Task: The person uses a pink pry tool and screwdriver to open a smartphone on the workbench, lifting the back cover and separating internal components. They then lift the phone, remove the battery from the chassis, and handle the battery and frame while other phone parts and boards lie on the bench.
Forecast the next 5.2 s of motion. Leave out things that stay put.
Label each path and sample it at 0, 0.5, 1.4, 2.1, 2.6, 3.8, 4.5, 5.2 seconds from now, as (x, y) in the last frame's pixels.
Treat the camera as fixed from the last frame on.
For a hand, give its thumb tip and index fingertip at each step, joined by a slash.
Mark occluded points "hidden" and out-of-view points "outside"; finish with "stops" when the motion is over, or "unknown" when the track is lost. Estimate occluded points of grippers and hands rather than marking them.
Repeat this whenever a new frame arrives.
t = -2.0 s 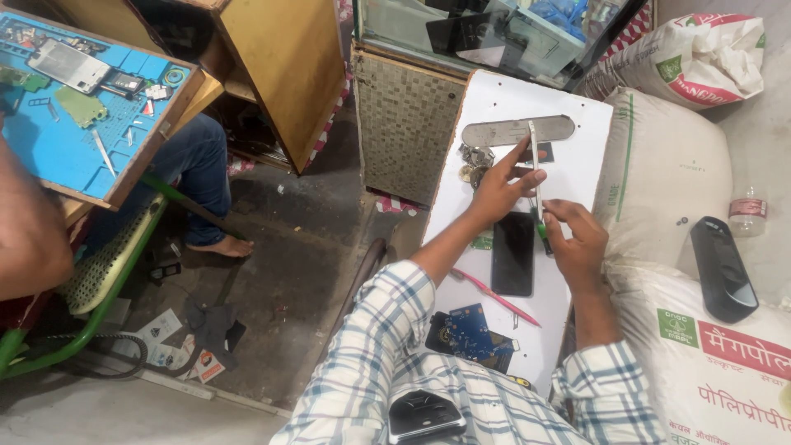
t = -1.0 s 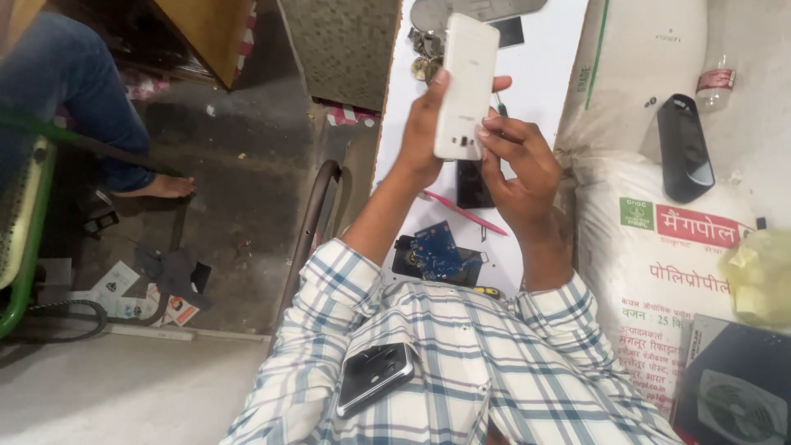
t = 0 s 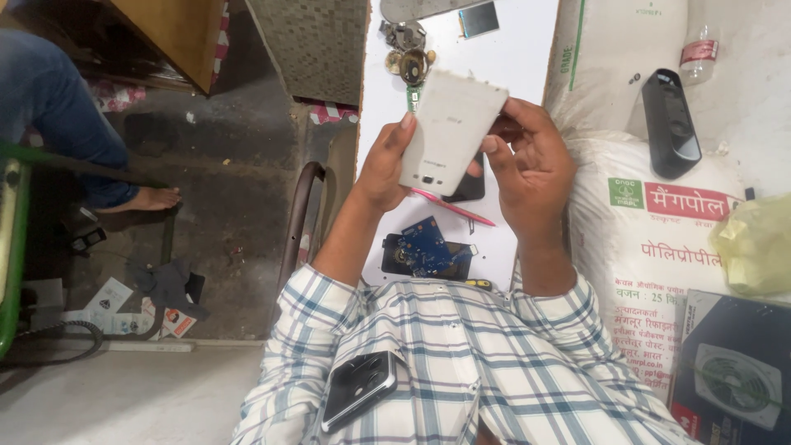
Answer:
white phone back housing: (451, 130) (485, 96) (482, 98) (478, 108) (459, 126) (477, 116) (471, 124) (464, 123)
black phone chassis with circuit board and battery: hidden (471, 102) (480, 98) (478, 108) (459, 126) (476, 116) (470, 124) (463, 122)
left hand: (407, 111)/(466, 124) (476, 150)/(479, 70) (476, 135)/(466, 37) (433, 101)/(425, 61) (430, 97)/(427, 79) (412, 106)/(438, 86) (416, 105)/(437, 95) (423, 102)/(443, 113)
right hand: (487, 141)/(502, 101) (485, 120)/(511, 62) (522, 128)/(539, 88) (524, 136)/(538, 99) (498, 156)/(494, 136) (530, 142)/(512, 125) (522, 149)/(505, 135) (512, 148)/(498, 137)

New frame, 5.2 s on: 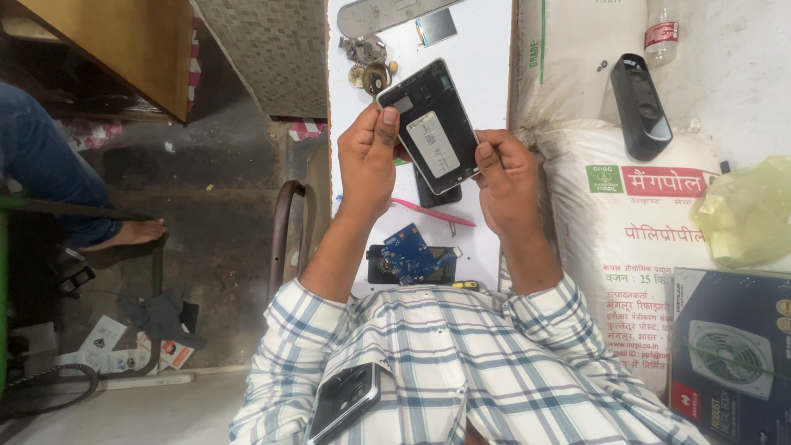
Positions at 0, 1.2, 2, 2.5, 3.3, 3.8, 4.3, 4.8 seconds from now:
white phone back housing: (434, 126) (422, 114) (414, 111) (407, 113) (409, 116) (413, 122) (419, 118) (427, 119)
black phone chassis with circuit board and battery: (433, 126) (421, 115) (413, 112) (405, 114) (405, 117) (409, 122) (415, 119) (420, 119)
left hand: (389, 110)/(412, 119) (382, 97)/(397, 121) (367, 93)/(393, 107) (357, 90)/(386, 102) (380, 96)/(396, 90) (439, 127)/(386, 91) (443, 127)/(407, 85) (443, 130)/(412, 81)
right hand: (483, 146)/(470, 137) (474, 158)/(463, 137) (471, 160)/(458, 138) (459, 166)/(449, 145) (454, 169)/(447, 148) (458, 170)/(451, 146) (461, 167)/(458, 144) (460, 167)/(461, 142)

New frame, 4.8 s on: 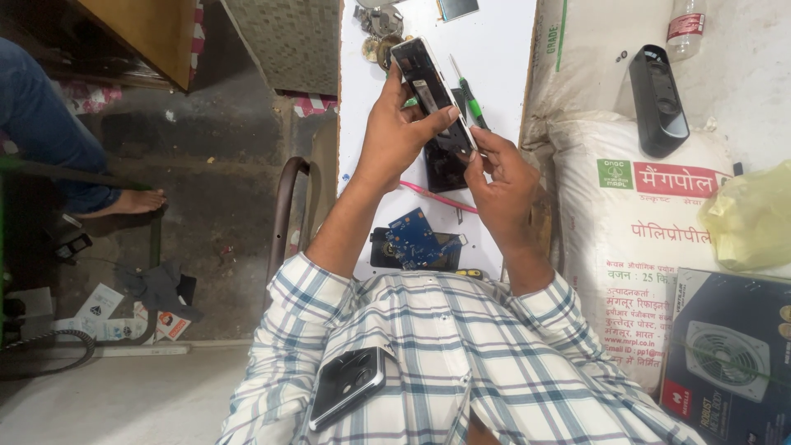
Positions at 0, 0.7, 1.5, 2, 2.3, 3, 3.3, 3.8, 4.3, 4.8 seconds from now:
white phone back housing: (439, 100) (443, 100) (459, 89) (449, 81) (445, 81) (456, 81) (470, 72) (489, 65) (516, 43) (495, 48)
black phone chassis with circuit board and battery: (431, 100) (434, 100) (443, 93) (439, 83) (420, 91) (422, 101) (420, 100) (419, 98) (412, 102) (410, 102)
left hand: (455, 113)/(426, 60) (455, 116)/(408, 53) (455, 117)/(424, 53) (450, 104)/(423, 53) (450, 101)/(434, 79) (424, 100)/(430, 86) (414, 95)/(424, 79) (409, 84)/(430, 70) (401, 87)/(417, 74) (394, 86)/(415, 81)
right hand: (470, 153)/(473, 127) (468, 157)/(471, 130) (481, 135)/(464, 114) (464, 135)/(463, 110) (464, 136)/(463, 108) (485, 126)/(466, 108) (505, 116)/(475, 105) (526, 107)/(488, 96) (551, 79)/(513, 74) (530, 78)/(502, 82)

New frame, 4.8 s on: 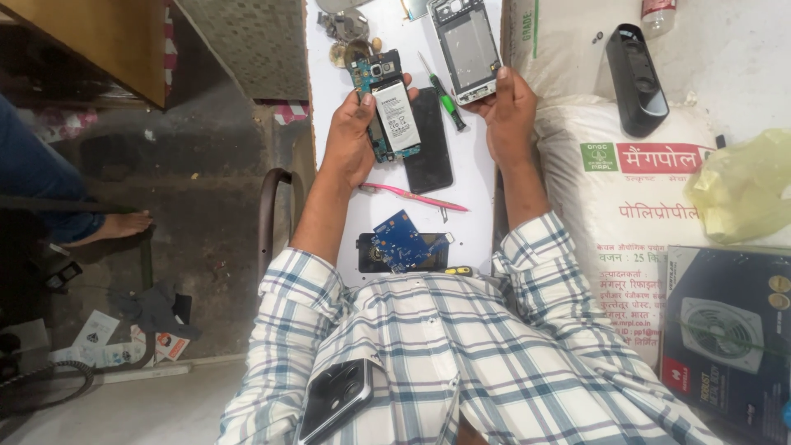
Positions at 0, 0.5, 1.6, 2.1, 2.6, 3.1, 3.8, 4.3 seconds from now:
white phone back housing: (467, 43) (465, 45) (453, 54) stops
left hand: (369, 91)/(390, 82) (372, 92)/(392, 81) (368, 90)/(385, 74) (370, 95)/(387, 71) (397, 115)/(389, 93) (400, 115)/(393, 101) (402, 117)/(394, 104) (411, 123)/(404, 106)
right hand: (505, 70)/(478, 76) (501, 64)/(492, 55) (452, 111)/(459, 84) (423, 142)/(423, 118) (431, 138)/(430, 114) (439, 132)/(446, 110) (442, 129)/(447, 113) (450, 127)/(453, 127)

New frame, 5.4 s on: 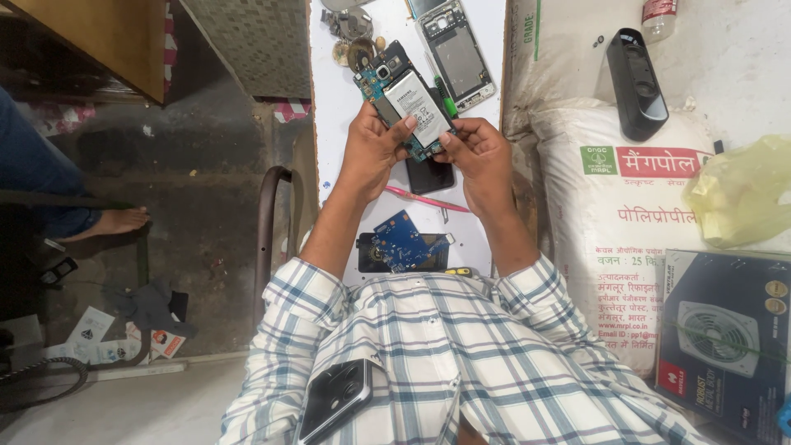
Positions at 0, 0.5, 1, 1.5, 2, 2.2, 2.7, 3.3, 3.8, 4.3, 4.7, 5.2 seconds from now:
black phone chassis with circuit board and battery: (404, 100) (407, 105) (407, 106) (412, 103) (411, 102) (411, 102) (412, 103) (416, 104) (419, 107) (401, 116) (391, 120) (406, 128)
left hand: (414, 116)/(406, 100) (417, 124)/(409, 102) (418, 124)/(404, 109) (422, 118)/(403, 106) (421, 119)/(402, 104) (421, 119)/(403, 105) (421, 118)/(403, 104) (424, 122)/(405, 104) (428, 122)/(395, 83) (388, 105)/(415, 82) (376, 102)/(411, 80) (398, 111)/(426, 98)
right hand: (446, 134)/(448, 124) (443, 135)/(446, 131) (445, 136)/(449, 129) (483, 120)/(452, 130) (484, 121)/(453, 130) (484, 121)/(453, 130) (483, 120)/(455, 130) (446, 139)/(449, 131) (445, 146)/(454, 139) (404, 168)/(411, 161) (445, 145)/(450, 124) (440, 147)/(432, 142)

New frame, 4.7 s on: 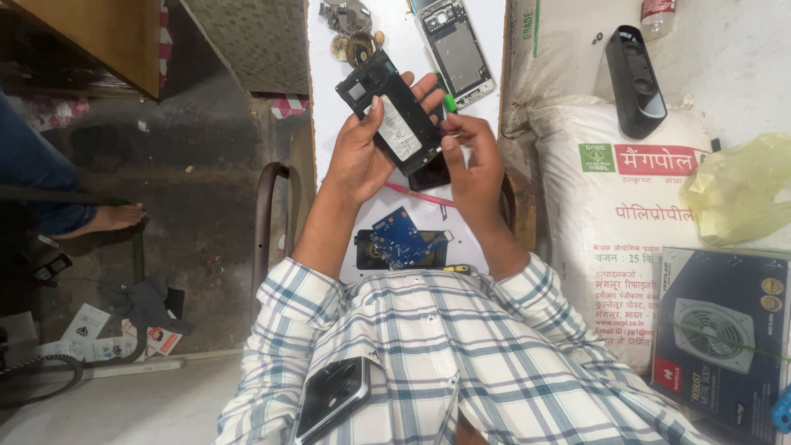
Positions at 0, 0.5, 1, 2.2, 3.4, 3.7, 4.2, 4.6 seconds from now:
black phone chassis with circuit board and battery: (391, 114) (406, 122) (408, 118) (398, 113) (401, 111) (402, 111) (407, 108) (408, 108)
left hand: (376, 95)/(411, 74) (398, 104)/(425, 91) (401, 105)/(407, 106) (394, 102)/(394, 110) (394, 101)/(396, 102) (395, 101)/(397, 102) (398, 98)/(401, 99) (400, 97)/(403, 99)
right hand: (445, 139)/(450, 118) (439, 141)/(431, 136) (442, 132)/(438, 125) (467, 94)/(490, 66) (475, 94)/(482, 73) (477, 94)/(482, 74) stops

